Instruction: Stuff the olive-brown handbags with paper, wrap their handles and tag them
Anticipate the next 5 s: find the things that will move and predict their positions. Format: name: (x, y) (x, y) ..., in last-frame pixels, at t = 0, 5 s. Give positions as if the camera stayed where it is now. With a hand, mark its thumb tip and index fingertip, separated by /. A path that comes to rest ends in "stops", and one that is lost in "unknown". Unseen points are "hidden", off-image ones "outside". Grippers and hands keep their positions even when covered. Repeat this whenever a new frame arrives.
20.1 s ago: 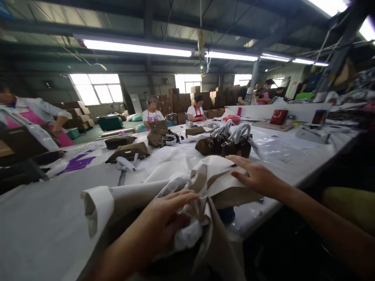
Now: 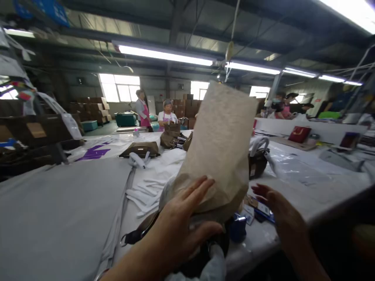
olive-brown handbag: (196, 254) (219, 213)
right hand: (265, 192)/(253, 187) (212, 208)/(206, 200)

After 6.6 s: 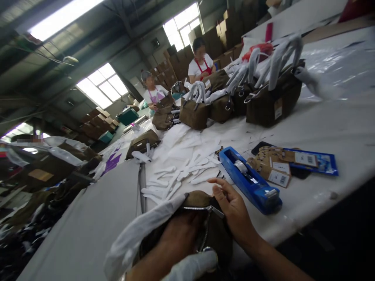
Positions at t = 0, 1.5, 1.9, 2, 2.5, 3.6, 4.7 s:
olive-brown handbag: (187, 234) (204, 217) (205, 213) (209, 213) (199, 243) (176, 277) (176, 261)
right hand: (213, 185)/(208, 181) (199, 220)/(200, 221) (192, 233)/(196, 226) (201, 229)/(201, 225) (216, 205)/(214, 214) (208, 213)/(214, 221) (221, 189)/(236, 207)

